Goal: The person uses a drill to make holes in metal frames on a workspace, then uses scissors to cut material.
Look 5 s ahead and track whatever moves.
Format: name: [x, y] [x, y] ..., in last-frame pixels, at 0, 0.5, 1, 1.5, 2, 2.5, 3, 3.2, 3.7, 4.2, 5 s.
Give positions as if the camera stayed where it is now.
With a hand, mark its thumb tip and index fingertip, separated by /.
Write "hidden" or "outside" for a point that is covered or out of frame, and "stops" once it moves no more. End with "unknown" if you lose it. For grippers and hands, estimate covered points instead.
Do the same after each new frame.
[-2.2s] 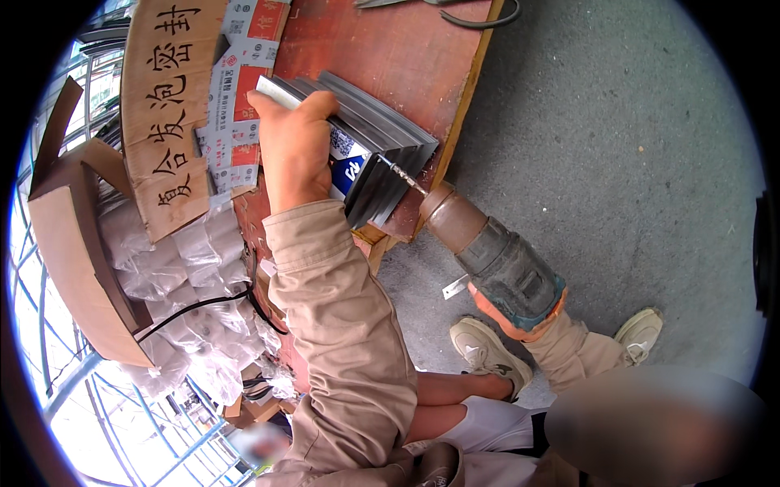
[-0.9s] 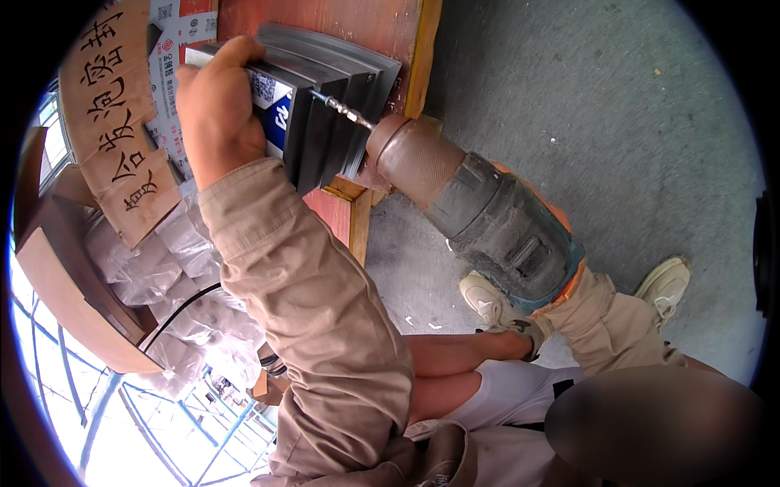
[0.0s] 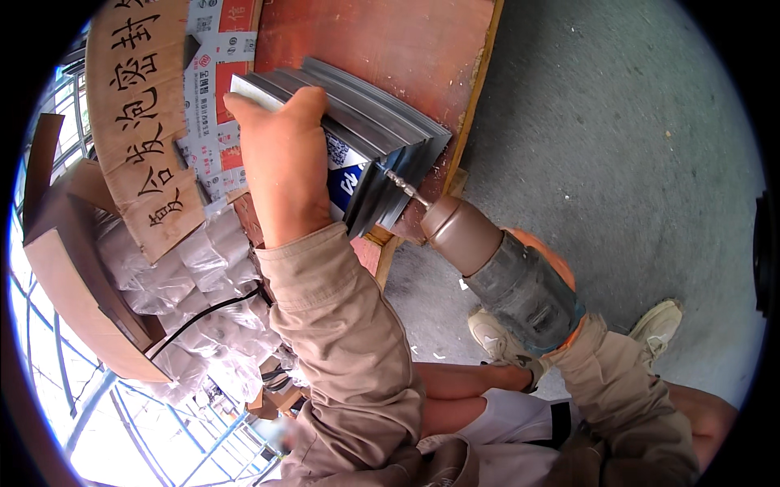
cordless power drill: [506, 274] [506, 266] [518, 245] [506, 259] [473, 276] [471, 285] [453, 318] [444, 328] [451, 320] [453, 331] [476, 237]
left hand: [295, 102]/[274, 91] [301, 100]/[276, 91] [293, 84]/[271, 82] [298, 75]/[295, 65] [291, 77]/[271, 70] [297, 96]/[264, 85] [288, 120]/[243, 88] [287, 124]/[241, 87] [282, 129]/[231, 100] [285, 122]/[228, 99] [298, 128]/[234, 95]
right hand: [463, 320]/[484, 240] [467, 298]/[484, 232] [484, 296]/[486, 260] [503, 298]/[488, 232] [467, 284]/[481, 226] [464, 287]/[475, 239] [456, 304]/[452, 271] [448, 314]/[444, 280] [448, 286]/[440, 272] [448, 298]/[446, 274] [470, 240]/[489, 185]

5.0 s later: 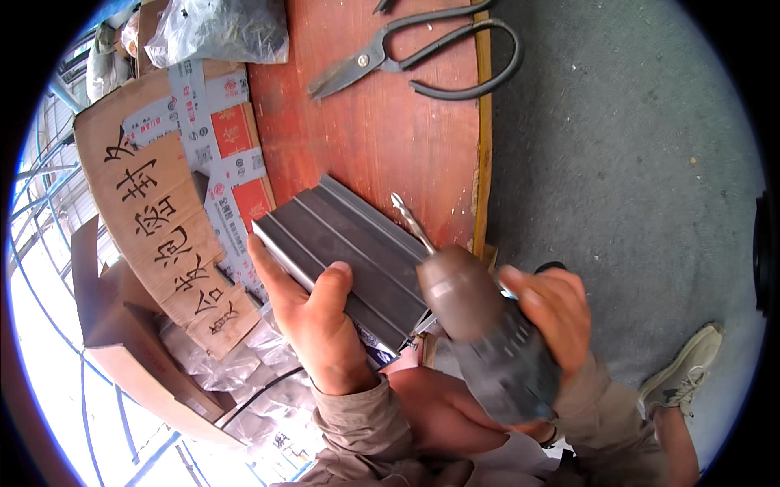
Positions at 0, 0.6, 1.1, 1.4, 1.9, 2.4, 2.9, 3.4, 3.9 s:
cordless power drill: [497, 347] [541, 406] [543, 381] [541, 394] [561, 373] [609, 364] [632, 205] [654, 202] [683, 287]
left hand: [324, 266]/[259, 225] [329, 251]/[261, 214] [330, 247]/[261, 213] [331, 246]/[262, 212] [335, 243]/[263, 213] [356, 224]/[274, 193] [357, 178]/[294, 174] [389, 146]/[325, 146] [327, 175]/[309, 180]
right hand: [496, 343]/[506, 301] [523, 422]/[529, 345] [514, 394]/[526, 340] [519, 403]/[530, 340] [532, 377]/[539, 345] [575, 358]/[572, 311] [612, 196]/[600, 188] [632, 208]/[644, 205] [643, 315]/[645, 275]

